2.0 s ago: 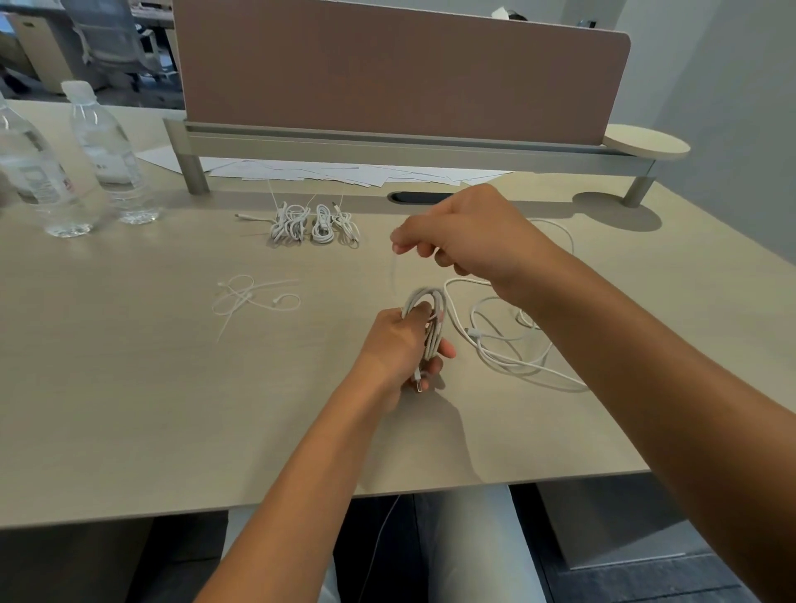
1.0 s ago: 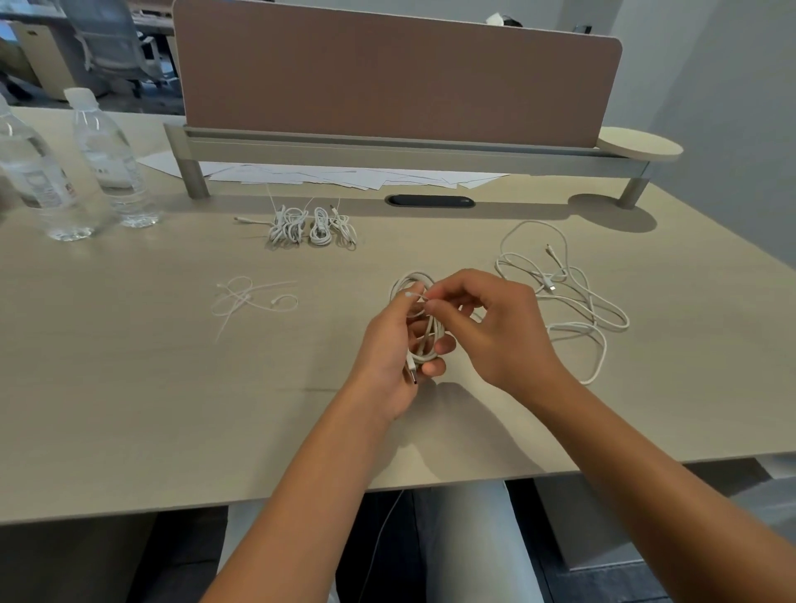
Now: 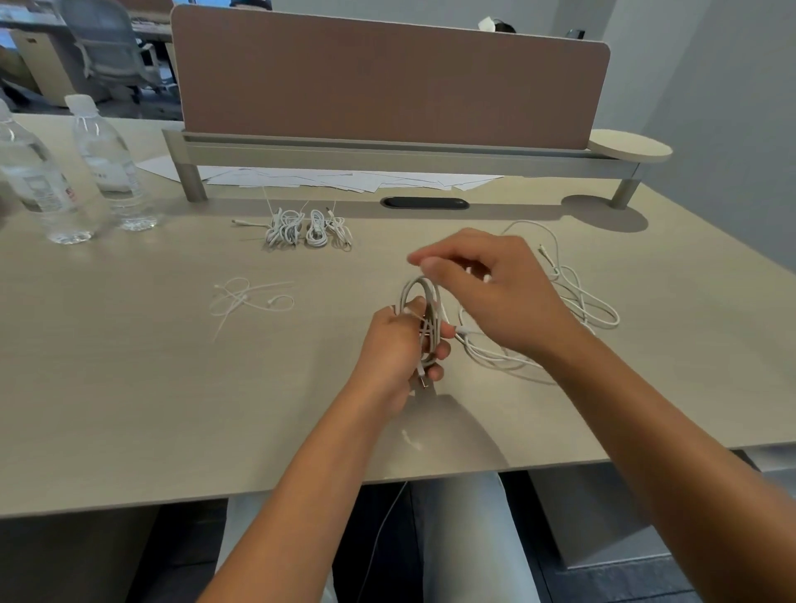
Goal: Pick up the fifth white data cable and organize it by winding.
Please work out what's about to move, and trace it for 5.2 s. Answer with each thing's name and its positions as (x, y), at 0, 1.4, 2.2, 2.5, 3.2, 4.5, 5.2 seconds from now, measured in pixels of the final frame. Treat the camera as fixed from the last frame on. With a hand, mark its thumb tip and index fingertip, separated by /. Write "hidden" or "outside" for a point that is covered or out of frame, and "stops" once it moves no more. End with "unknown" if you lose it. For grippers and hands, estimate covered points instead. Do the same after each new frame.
coiled white data cable: (424, 324) (436, 317) (459, 348) (444, 336) (438, 330) (426, 335) (441, 338)
thin white zip tie: (423, 326) (459, 316) (450, 332) (429, 323) (444, 324) (437, 323) (452, 325)
left hand: (420, 307)/(442, 323) (460, 317)/(479, 304) (482, 375)/(497, 380) (469, 360)/(473, 363) (453, 347)/(458, 341) (452, 334)/(468, 324) (427, 336)/(449, 346)
right hand: (428, 265)/(412, 261) (461, 328)/(458, 334) (432, 325)/(429, 323) (421, 306)/(415, 315) (457, 333)/(456, 326) (449, 329)/(456, 332) (462, 325)/(466, 326)

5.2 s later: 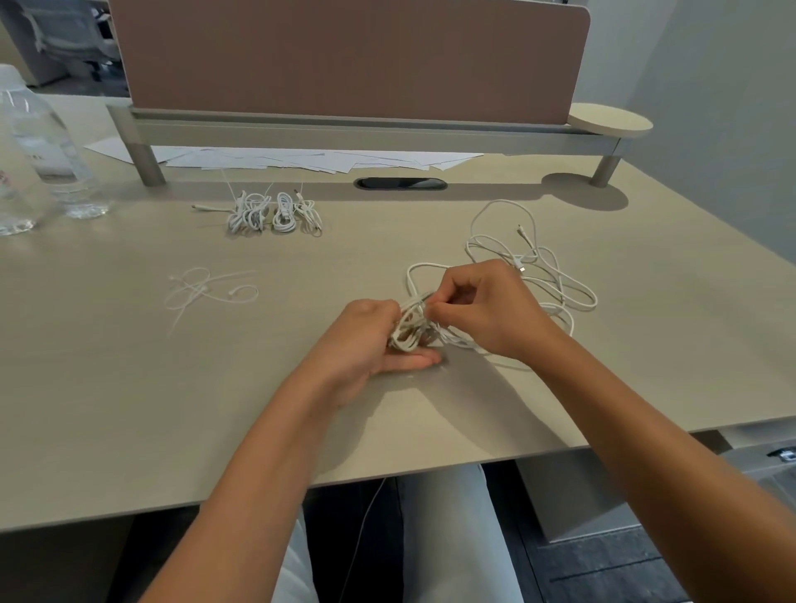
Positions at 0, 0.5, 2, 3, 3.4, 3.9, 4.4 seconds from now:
coiled white data cable: (412, 327) (415, 368) (415, 368) (417, 392) (420, 402) (431, 401) (429, 405)
thin white zip tie: (423, 313) (410, 352) (403, 355) (411, 373) (422, 378) (433, 386) (438, 385)
left hand: (397, 326)/(420, 335) (410, 364)/(401, 356) (399, 350)/(398, 348) (400, 376)/(399, 382) (407, 376)/(412, 376) (420, 392)/(422, 398) (429, 394)/(430, 400)
right hand: (433, 312)/(437, 314) (422, 339)/(420, 339) (411, 353)/(408, 348) (424, 361)/(425, 363) (451, 370)/(446, 372) (451, 380)/(448, 384) (455, 377)/(453, 382)

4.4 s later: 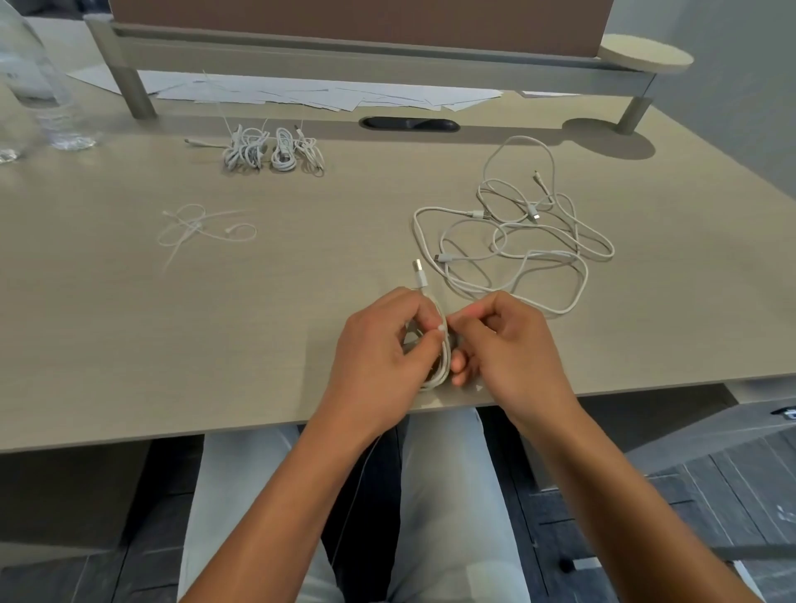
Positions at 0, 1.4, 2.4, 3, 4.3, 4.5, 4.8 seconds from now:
right hand: (461, 320)/(458, 325) (463, 310)/(453, 311) (455, 332)/(463, 316) (456, 332)/(468, 316) (456, 335)/(481, 319) stops

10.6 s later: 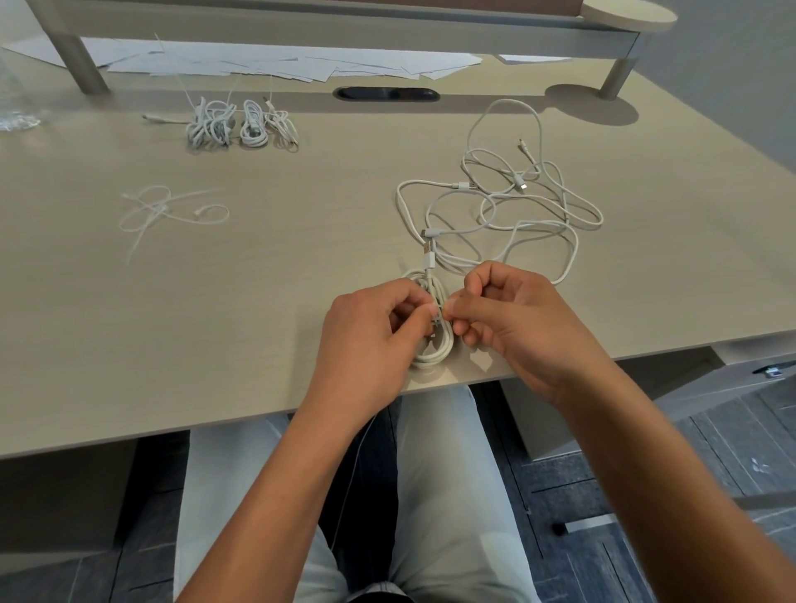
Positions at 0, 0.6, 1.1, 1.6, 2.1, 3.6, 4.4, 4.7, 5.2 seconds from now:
coiled white data cable: (433, 322) (433, 323) (434, 323) (435, 322) (434, 323) (435, 324) (417, 319) (418, 320) (424, 326)
thin white zip tie: (440, 308) (440, 307) (440, 309) (440, 305) (440, 306) (445, 306) (423, 284) (424, 285) (424, 291)
left hand: (429, 308)/(435, 313) (427, 307)/(435, 314) (428, 308)/(435, 316) (429, 305)/(434, 312) (430, 306)/(436, 312) (440, 308)/(439, 311) (414, 286)/(415, 286) (415, 289)/(417, 286) (417, 291)/(415, 295)
right hand: (447, 310)/(472, 301) (448, 310)/(471, 300) (447, 311)/(473, 299) (450, 306)/(475, 297) (449, 306)/(473, 297) (452, 303)/(463, 291) (438, 281)/(437, 266) (438, 282)/(439, 268) (433, 292)/(445, 276)

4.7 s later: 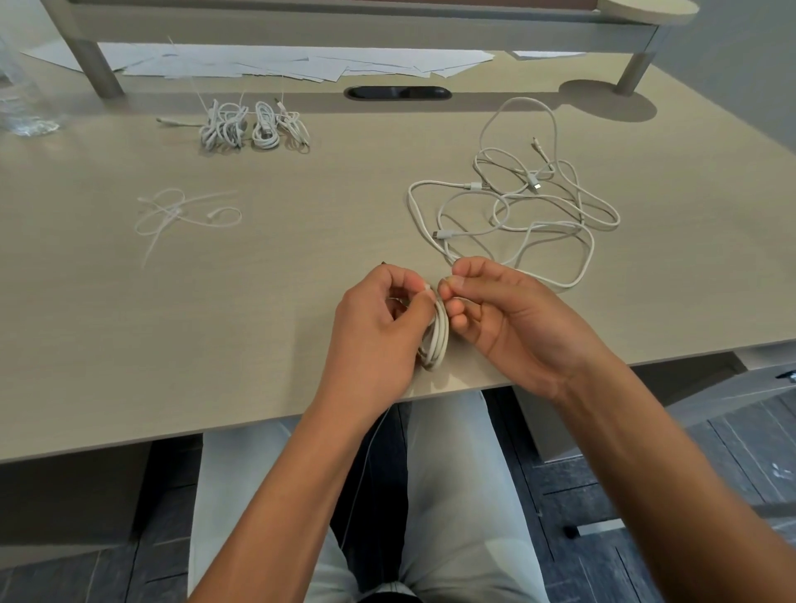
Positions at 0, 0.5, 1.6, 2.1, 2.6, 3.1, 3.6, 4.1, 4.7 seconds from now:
coiled white data cable: (430, 324) (437, 330) (437, 330) (446, 331) (449, 340) (453, 345) stops
thin white zip tie: (437, 290) (437, 295) (445, 297) (454, 305) (454, 312) (459, 318) (457, 316) (455, 320) (458, 323)
left hand: (428, 293)/(430, 290) (429, 295)/(428, 299) (435, 301)/(441, 296) (447, 314)/(437, 314) (452, 319)/(444, 321) (456, 325)/(446, 324) (455, 324)/(447, 327) (451, 329)/(456, 327) (452, 329)/(448, 335)
right hand: (452, 287)/(452, 272) (446, 296)/(458, 280) (452, 292)/(471, 280) (455, 298)/(476, 283) (460, 311)/(481, 291) (461, 322)/(489, 291) (460, 317)/(494, 290) (463, 318)/(489, 297) (461, 328)/(485, 307)

